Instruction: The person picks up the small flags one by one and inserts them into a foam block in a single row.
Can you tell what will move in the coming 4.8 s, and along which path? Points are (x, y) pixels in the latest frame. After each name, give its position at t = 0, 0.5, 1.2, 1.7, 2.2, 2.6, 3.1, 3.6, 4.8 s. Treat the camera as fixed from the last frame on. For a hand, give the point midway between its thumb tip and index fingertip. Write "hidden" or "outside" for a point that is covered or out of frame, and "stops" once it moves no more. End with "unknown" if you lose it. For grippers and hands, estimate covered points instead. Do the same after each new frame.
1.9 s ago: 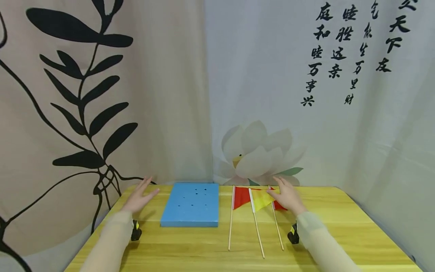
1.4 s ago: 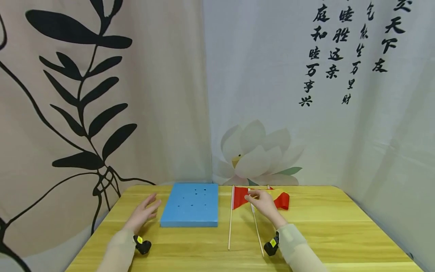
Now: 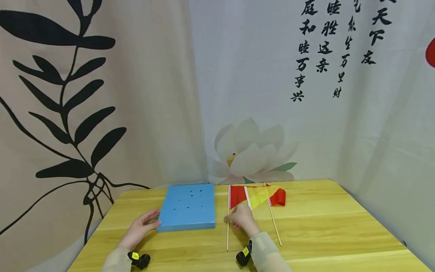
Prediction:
small red flag on a stick: (228, 210) (231, 209) (232, 204) (233, 188) (233, 175) (225, 162) (205, 154) (189, 155) (182, 168)
right hand: (224, 220) (228, 217) (227, 207) (228, 194) (226, 183) (218, 172) (195, 167) (179, 169) (174, 179)

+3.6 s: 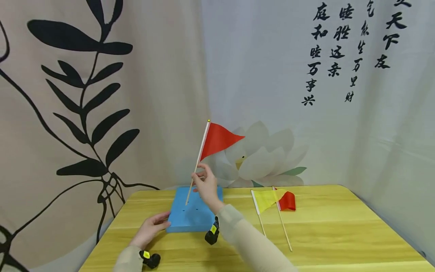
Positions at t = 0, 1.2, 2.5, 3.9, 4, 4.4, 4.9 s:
small red flag on a stick: (199, 157) (192, 170) stops
right hand: (189, 170) (184, 181) (192, 190) (256, 223) (256, 224) (257, 227) (259, 224)

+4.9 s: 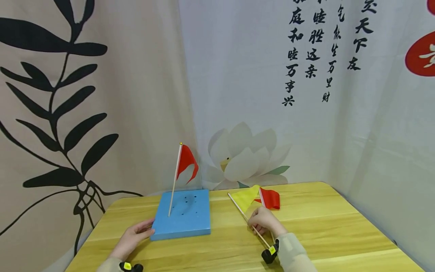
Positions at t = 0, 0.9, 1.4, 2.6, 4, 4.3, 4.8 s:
small yellow flag on a stick: (243, 214) (244, 206) (248, 180) (223, 159) (187, 163) (188, 167) (187, 170)
right hand: (244, 224) (241, 211) (244, 188) (214, 171) (179, 175) (181, 177) (179, 180)

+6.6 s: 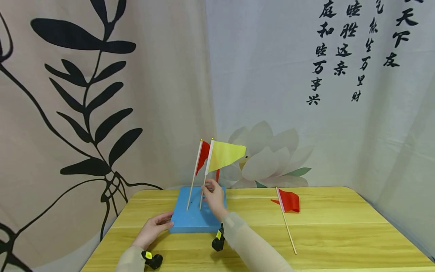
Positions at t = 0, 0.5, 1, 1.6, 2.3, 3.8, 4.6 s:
right hand: (198, 183) (200, 184) (230, 193) (276, 202) (281, 220) (283, 223) (276, 217)

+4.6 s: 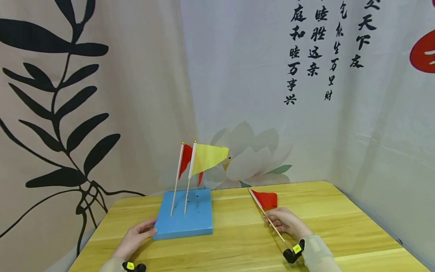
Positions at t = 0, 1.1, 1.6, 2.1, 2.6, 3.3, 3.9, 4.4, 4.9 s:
small red flag on a stick: (263, 211) (266, 171) (266, 161) (251, 153) (224, 154) (201, 161) (202, 168) (202, 171) (202, 174)
right hand: (260, 215) (262, 178) (261, 169) (242, 165) (215, 167) (193, 172) (195, 178) (196, 181) (196, 185)

